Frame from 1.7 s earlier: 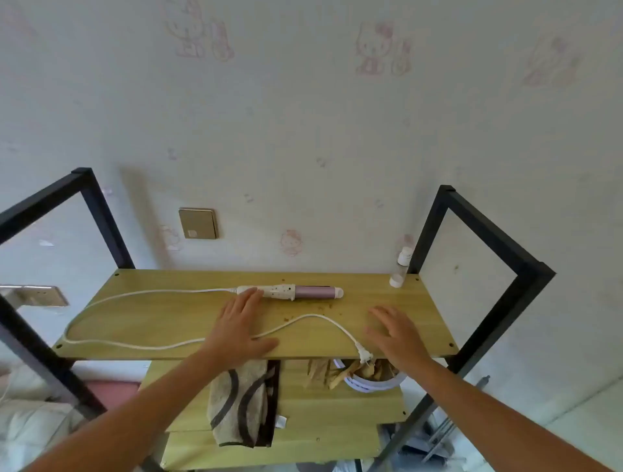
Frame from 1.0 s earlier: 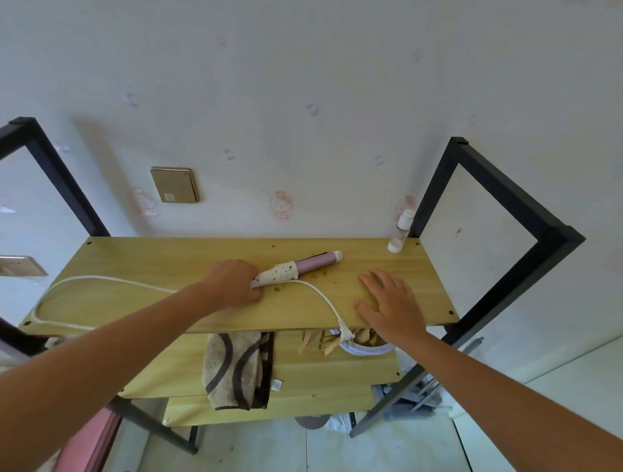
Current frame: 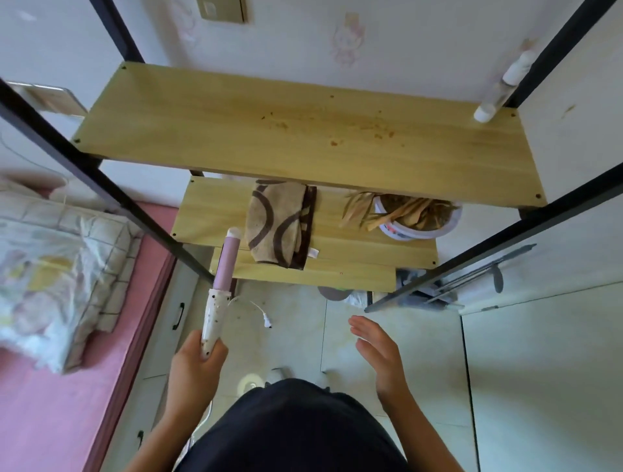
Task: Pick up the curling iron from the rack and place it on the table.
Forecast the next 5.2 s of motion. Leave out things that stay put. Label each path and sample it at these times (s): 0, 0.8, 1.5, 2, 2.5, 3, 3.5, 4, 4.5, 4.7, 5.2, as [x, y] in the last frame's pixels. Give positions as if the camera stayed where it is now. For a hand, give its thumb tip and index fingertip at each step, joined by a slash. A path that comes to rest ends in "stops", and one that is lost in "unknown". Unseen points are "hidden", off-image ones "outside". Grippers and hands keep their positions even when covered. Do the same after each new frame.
white and pink curling iron: [218, 297] [140, 343] outside outside hidden hidden hidden hidden hidden hidden hidden
left hand: [220, 345]/[209, 356] [169, 393]/[161, 411] outside outside outside unknown
right hand: [354, 342]/[349, 319] [289, 318]/[276, 289] outside/[134, 455] outside outside unknown

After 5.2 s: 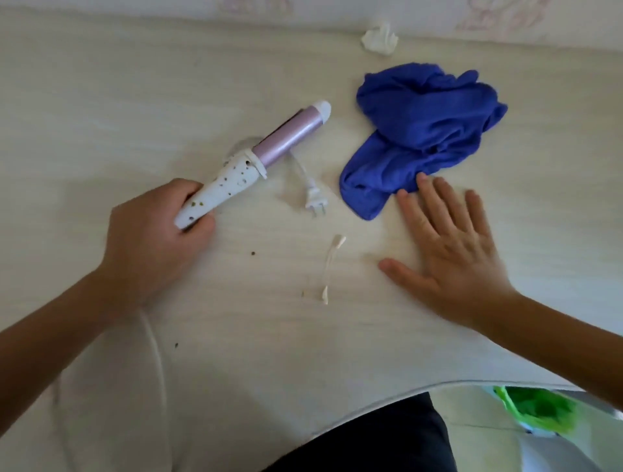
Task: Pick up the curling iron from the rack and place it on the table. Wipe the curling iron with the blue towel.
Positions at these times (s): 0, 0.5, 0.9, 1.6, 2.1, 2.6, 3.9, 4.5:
white and pink curling iron: [245, 168] [252, 197] [250, 189] [249, 166] [263, 90] [245, 79] [224, 35] [235, 55]
blue towel: [421, 129] [421, 129] [421, 129] [405, 145] [324, 164] [274, 172] [268, 154] [281, 152]
left hand: [207, 214]/[203, 203] [199, 235]/[184, 205] [196, 234]/[190, 227] [188, 206]/[181, 218] [239, 178]/[237, 176] [213, 160]/[228, 170] [208, 153]/[226, 147] [213, 155]/[230, 146]
right hand: [385, 257]/[408, 191] [400, 246]/[410, 212] [405, 218]/[407, 196] [402, 99]/[404, 88] [307, 112]/[304, 41] [244, 133]/[213, 98] [247, 96]/[216, 41] [254, 104]/[218, 60]

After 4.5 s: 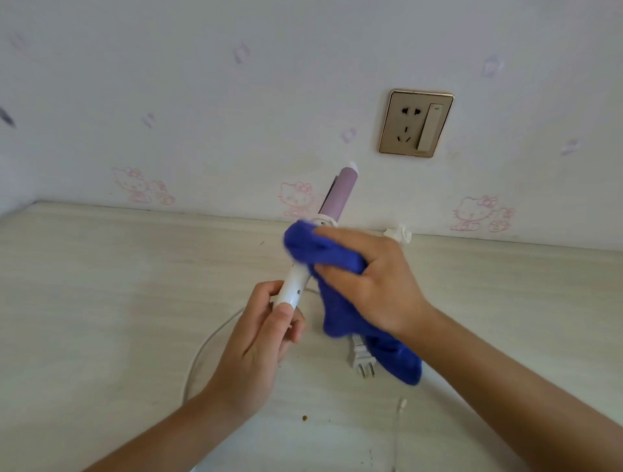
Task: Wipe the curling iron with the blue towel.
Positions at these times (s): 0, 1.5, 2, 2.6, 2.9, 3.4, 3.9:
white and pink curling iron: [318, 234] [321, 232] [315, 241] [320, 244] [319, 251] [321, 240] [314, 234]
blue towel: [349, 302] [332, 323] [343, 307] [351, 306] [357, 291] [352, 295] [337, 313]
left hand: [288, 303]/[300, 297] [280, 305]/[269, 322] [280, 308]/[291, 323] [290, 296]/[291, 321] [280, 296]/[293, 324] [286, 291]/[309, 299] [282, 288]/[293, 310]
right hand: [326, 266]/[308, 236] [305, 283]/[283, 248] [322, 259]/[305, 225] [322, 270]/[305, 241] [344, 241]/[330, 211] [330, 256]/[315, 221] [311, 281]/[291, 254]

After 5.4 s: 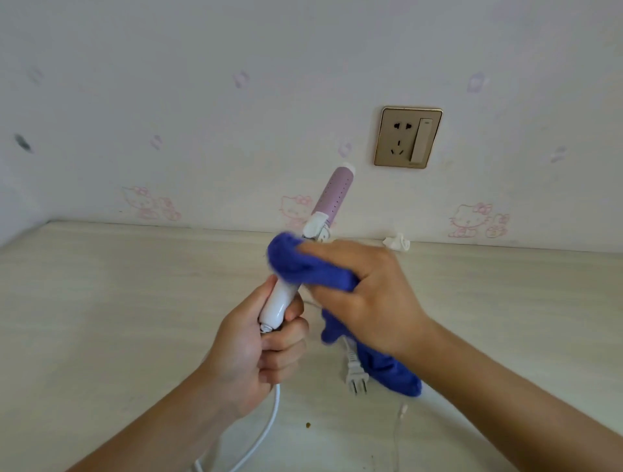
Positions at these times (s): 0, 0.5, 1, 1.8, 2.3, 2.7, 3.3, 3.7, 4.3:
white and pink curling iron: [308, 243] [303, 242] [310, 241] [316, 249] [308, 248] [319, 243] [308, 256] [299, 250] [322, 262]
blue towel: [341, 316] [329, 342] [359, 307] [361, 296] [347, 311] [338, 309] [352, 307] [331, 318] [376, 289]
left hand: [278, 281]/[282, 321] [276, 288]/[272, 329] [278, 274]/[279, 322] [286, 283]/[285, 326] [300, 287]/[316, 299] [303, 277]/[300, 293] [286, 292]/[307, 317] [277, 292]/[291, 319] [304, 311]/[308, 312]
right hand: [316, 280]/[296, 253] [297, 305]/[270, 278] [341, 260]/[322, 225] [344, 249]/[331, 217] [326, 273]/[305, 240] [329, 269]/[308, 241] [333, 268]/[316, 238] [308, 293]/[289, 267] [365, 229]/[352, 198]

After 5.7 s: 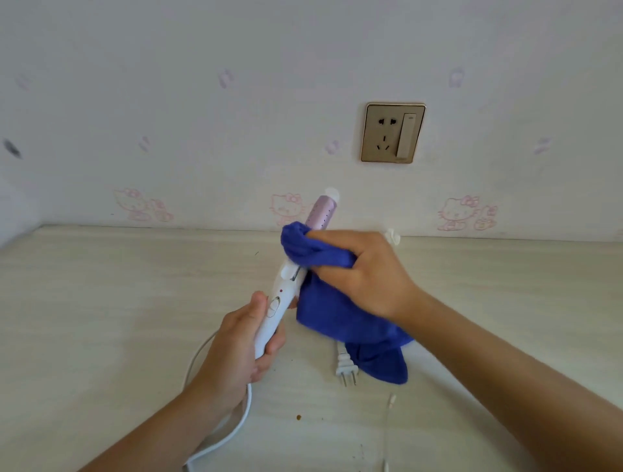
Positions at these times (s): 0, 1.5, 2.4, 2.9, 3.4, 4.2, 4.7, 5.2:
white and pink curling iron: [294, 270] [301, 277] [298, 281] [296, 283] [300, 284] [295, 288] [299, 288] [293, 284]
blue towel: [341, 307] [369, 295] [350, 309] [345, 311] [360, 304] [342, 318] [347, 318] [346, 315]
left hand: [260, 293]/[295, 307] [273, 300]/[285, 309] [272, 299]/[294, 326] [276, 301]/[288, 325] [283, 307]/[306, 317] [288, 308]/[287, 312] [277, 299]/[277, 334] [277, 311]/[293, 317]
right hand: [319, 262]/[302, 238] [344, 239]/[326, 212] [324, 264]/[303, 235] [317, 270]/[294, 244] [333, 250]/[312, 227] [313, 282]/[288, 254] [318, 279]/[291, 249] [318, 272]/[294, 242]

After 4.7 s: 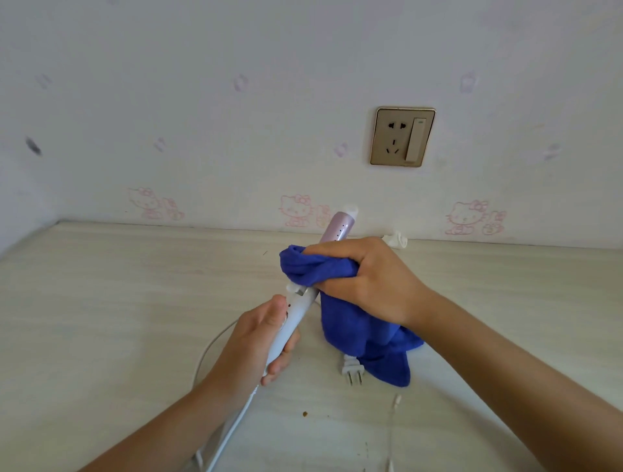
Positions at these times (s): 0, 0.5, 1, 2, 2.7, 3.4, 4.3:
white and pink curling iron: [308, 287] [301, 284] [305, 288] [295, 284] [296, 287] [305, 289] [298, 289]
blue towel: [354, 317] [353, 315] [384, 280] [359, 304] [350, 313] [372, 293] [358, 308]
left hand: [287, 297]/[285, 331] [285, 309]/[301, 316] [294, 299]/[297, 320] [282, 293]/[290, 321] [289, 296]/[290, 325] [295, 300]/[296, 330] [289, 307]/[295, 325]
right hand: [326, 279]/[301, 249] [327, 272]/[304, 242] [375, 212]/[365, 185] [322, 244]/[327, 220] [322, 274]/[319, 261] [349, 239]/[344, 224] [331, 262]/[328, 249]

